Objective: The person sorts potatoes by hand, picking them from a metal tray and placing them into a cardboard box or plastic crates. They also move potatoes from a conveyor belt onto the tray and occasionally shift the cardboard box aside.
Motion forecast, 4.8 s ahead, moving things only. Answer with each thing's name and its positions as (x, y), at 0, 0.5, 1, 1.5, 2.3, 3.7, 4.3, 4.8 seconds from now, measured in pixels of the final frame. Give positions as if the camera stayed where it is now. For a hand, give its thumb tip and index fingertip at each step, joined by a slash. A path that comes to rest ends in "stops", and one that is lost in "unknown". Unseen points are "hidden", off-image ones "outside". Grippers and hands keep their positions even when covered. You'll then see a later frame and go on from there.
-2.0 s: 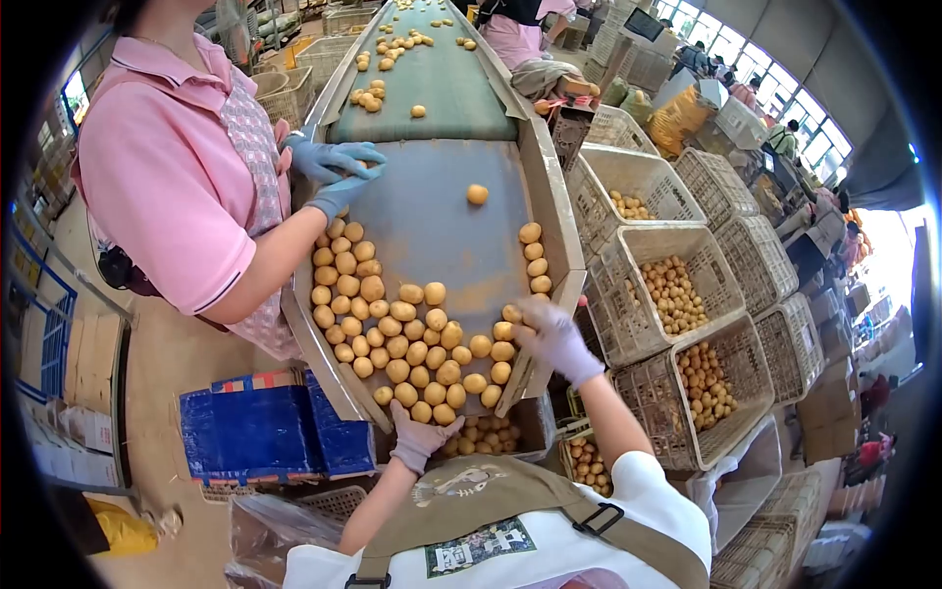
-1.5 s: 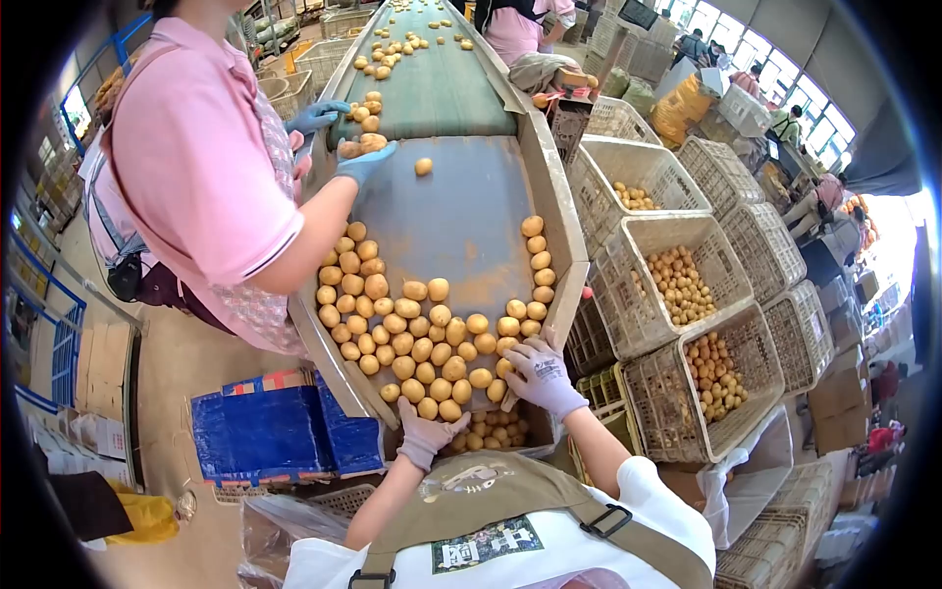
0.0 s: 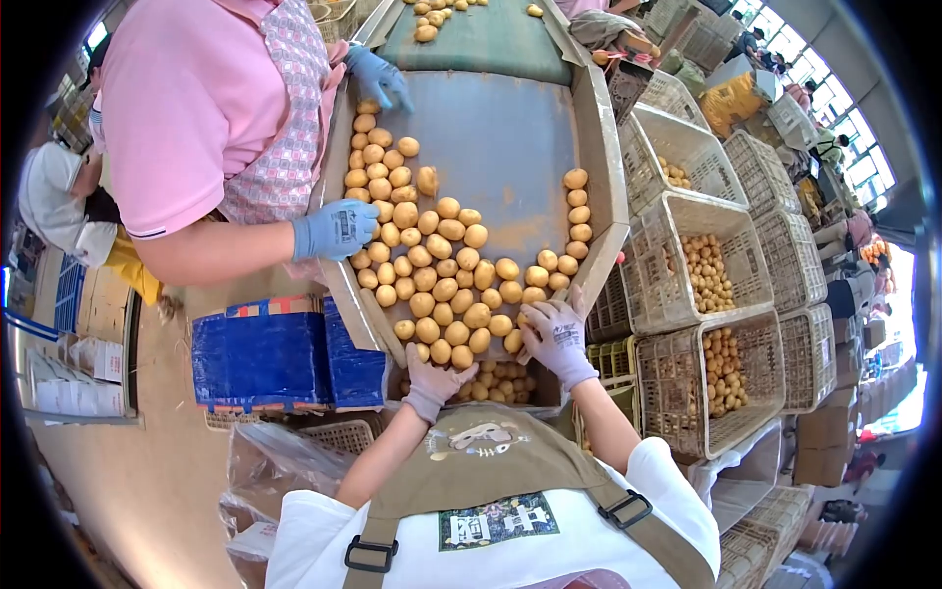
small yellow potato: hidden hidden hidden hidden hidden (503, 290) (665, 221) hidden
large yellow potato: (511, 292) (511, 292) (511, 292) (511, 292) (511, 292) (511, 292) (511, 292) (523, 262)
right hand: (527, 325)/(526, 313) (520, 333)/(521, 318) (484, 342)/(487, 312) (480, 357)/(476, 335) (499, 282)/(480, 283) (505, 301)/(502, 277) (620, 245)/(626, 226) (542, 256)/(527, 240)

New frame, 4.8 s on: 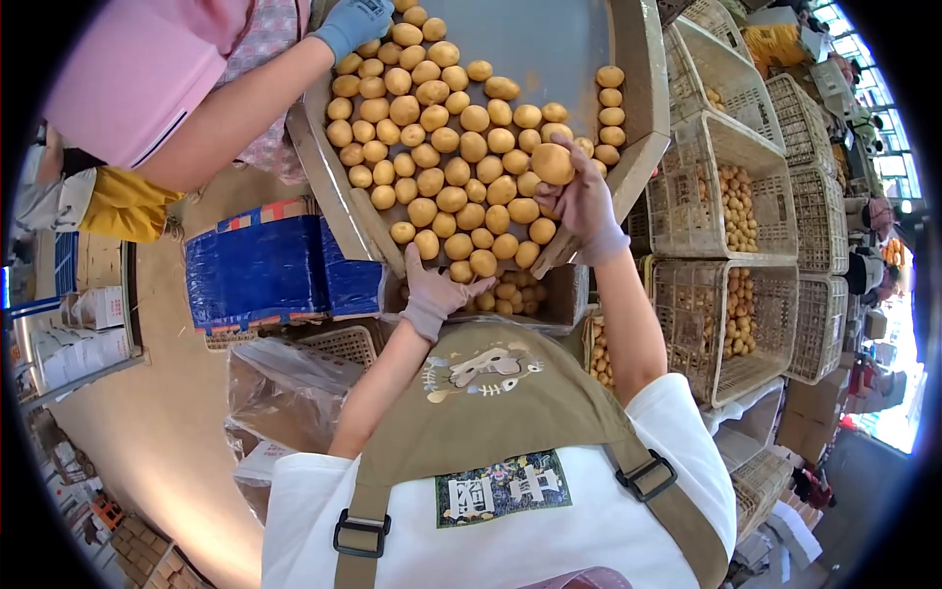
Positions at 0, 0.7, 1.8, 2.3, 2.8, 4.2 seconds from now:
large yellow potato: (552, 163) (580, 196) (689, 314) hidden hidden hidden
right hand: (571, 158)/(553, 137) (611, 187)/(589, 174) (707, 309)/(695, 283) (726, 333)/(723, 319) (569, 230)/(571, 207) (770, 399)/(770, 386)

